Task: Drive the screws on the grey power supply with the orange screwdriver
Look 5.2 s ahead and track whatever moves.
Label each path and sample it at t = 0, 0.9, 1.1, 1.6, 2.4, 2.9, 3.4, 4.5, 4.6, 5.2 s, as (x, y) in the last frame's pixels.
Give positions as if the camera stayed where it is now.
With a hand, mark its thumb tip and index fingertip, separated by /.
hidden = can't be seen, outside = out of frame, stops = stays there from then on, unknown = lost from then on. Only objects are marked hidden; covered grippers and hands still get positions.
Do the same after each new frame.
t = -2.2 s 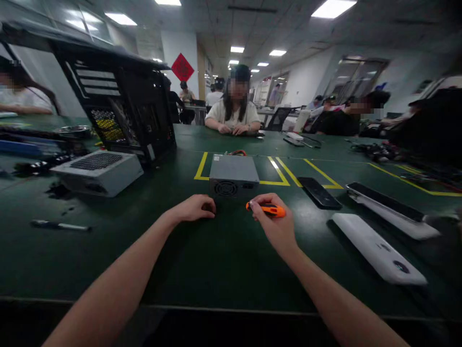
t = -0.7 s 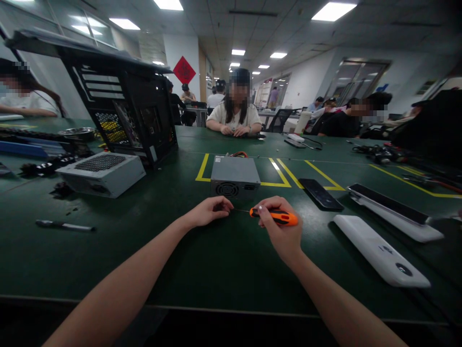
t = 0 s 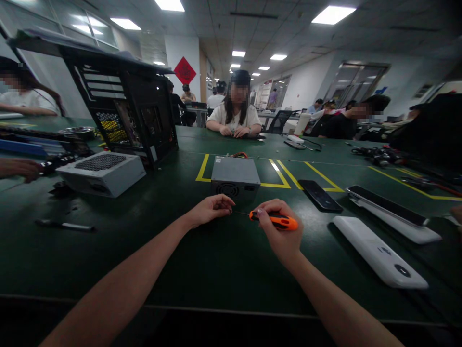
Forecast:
orange screwdriver: (269, 219) (264, 213) (259, 217) (260, 220) (262, 225) (258, 226) (248, 244) (249, 246) (254, 243) (256, 233)
left hand: (231, 214)/(234, 206) (229, 214)/(233, 208) (228, 215)/(234, 210) (229, 218)/(239, 209) (228, 210)/(237, 197) (229, 209)/(238, 199) (231, 214)/(243, 206) (236, 204)/(235, 204) (240, 201)/(240, 202) (243, 197)/(246, 193)
right hand: (260, 211)/(262, 216) (256, 212)/(261, 205) (254, 216)/(256, 208) (254, 219)/(255, 214) (256, 229)/(257, 220) (251, 231)/(252, 221) (236, 244)/(240, 241) (244, 250)/(241, 243) (249, 248)/(247, 242) (252, 236)/(249, 231)

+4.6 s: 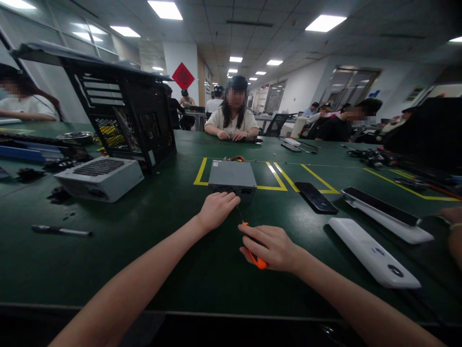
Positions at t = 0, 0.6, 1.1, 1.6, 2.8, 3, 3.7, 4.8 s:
orange screwdriver: (250, 246) (252, 236) (254, 237) (256, 224) (255, 228) (257, 231) (254, 232) (253, 225)
left hand: (237, 205)/(236, 205) (240, 201)/(243, 197) (239, 198)/(240, 195) stops
right hand: (245, 251)/(243, 245) (248, 239)/(246, 234) (250, 240)/(247, 233) (252, 227)/(249, 223) (252, 231)/(250, 227) (253, 235)/(250, 231) (249, 235)/(246, 231) (248, 231)/(246, 223)

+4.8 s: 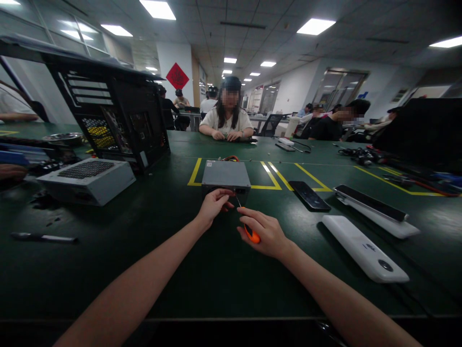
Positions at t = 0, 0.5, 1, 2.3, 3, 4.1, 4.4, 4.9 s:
orange screwdriver: (246, 225) (241, 219) (236, 221) (231, 237) (232, 235) (231, 235) (229, 235) (234, 233)
left hand: (230, 196)/(233, 193) (228, 197)/(233, 195) (227, 196)/(233, 190) (221, 198)/(225, 195) stops
right hand: (242, 231)/(239, 223) (239, 236)/(235, 226) (229, 242)/(233, 228) (227, 260)/(227, 241) (232, 262)/(227, 238) (228, 259)/(227, 241) (229, 260)/(220, 243) (231, 255)/(230, 239)

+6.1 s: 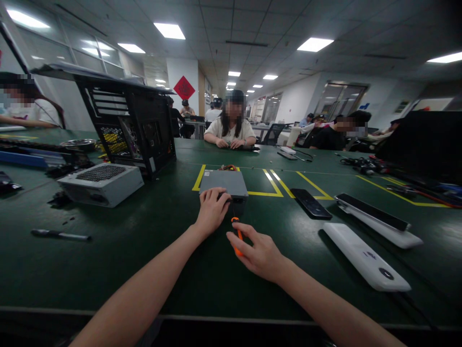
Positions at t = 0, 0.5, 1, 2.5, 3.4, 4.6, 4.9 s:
orange screwdriver: (237, 235) (237, 235) (236, 237) (235, 236) (243, 233) (269, 221) (274, 223)
left hand: (227, 203)/(231, 199) (225, 201)/(229, 199) (227, 202)/(229, 200) (227, 201)/(229, 200) (227, 202)/(227, 199) (230, 220)/(230, 221) (235, 222)/(236, 222)
right hand: (237, 247)/(230, 235) (236, 252)/(231, 238) (238, 251)/(229, 238) (234, 258)/(229, 240) (236, 245)/(237, 234) (265, 221)/(272, 212) (272, 222)/(279, 215)

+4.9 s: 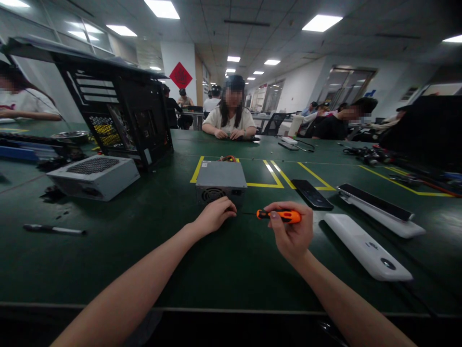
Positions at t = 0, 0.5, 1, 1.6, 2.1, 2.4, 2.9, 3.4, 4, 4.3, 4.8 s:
orange screwdriver: (274, 215) (273, 215) (272, 212) (273, 211) (265, 217) (261, 225) (258, 227) (260, 226) (257, 225) stops
left hand: (234, 214)/(235, 214) (237, 214)/(238, 214) (233, 211)/(235, 213) (233, 215)/(233, 212) (232, 212)/(233, 210) (233, 210)/(237, 206) (233, 208)/(235, 207) (233, 209)/(235, 199) (235, 211)/(237, 203) (235, 210)/(238, 202) (237, 208)/(244, 198)
right hand: (272, 214)/(280, 206) (271, 216)/(277, 207) (270, 212)/(279, 205) (272, 209)/(280, 203) (261, 219)/(264, 208) (257, 230)/(257, 221) (255, 233)/(253, 224) (256, 232)/(253, 227) (253, 230)/(248, 227) stops

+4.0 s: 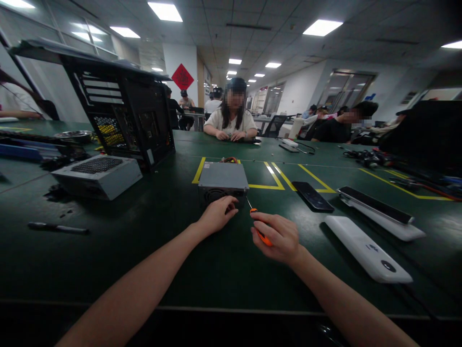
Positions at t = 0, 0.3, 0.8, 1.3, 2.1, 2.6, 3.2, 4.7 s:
orange screwdriver: (259, 226) (259, 225) (259, 226) (259, 224) (263, 222) (262, 222) (261, 223) (272, 208)
left hand: (236, 211)/(239, 204) (237, 211)/(240, 203) (239, 209)/(246, 199) (241, 209)/(246, 197) (241, 208)/(245, 200) (241, 208)/(244, 199) (240, 209)/(244, 200) (242, 205)/(248, 197)
right hand: (255, 231)/(251, 227) (255, 231)/(251, 227) (255, 232)/(250, 228) (254, 230)/(251, 225) (259, 226)/(258, 224) (258, 228)/(256, 219) (256, 228)/(258, 223) (267, 215)/(275, 202)

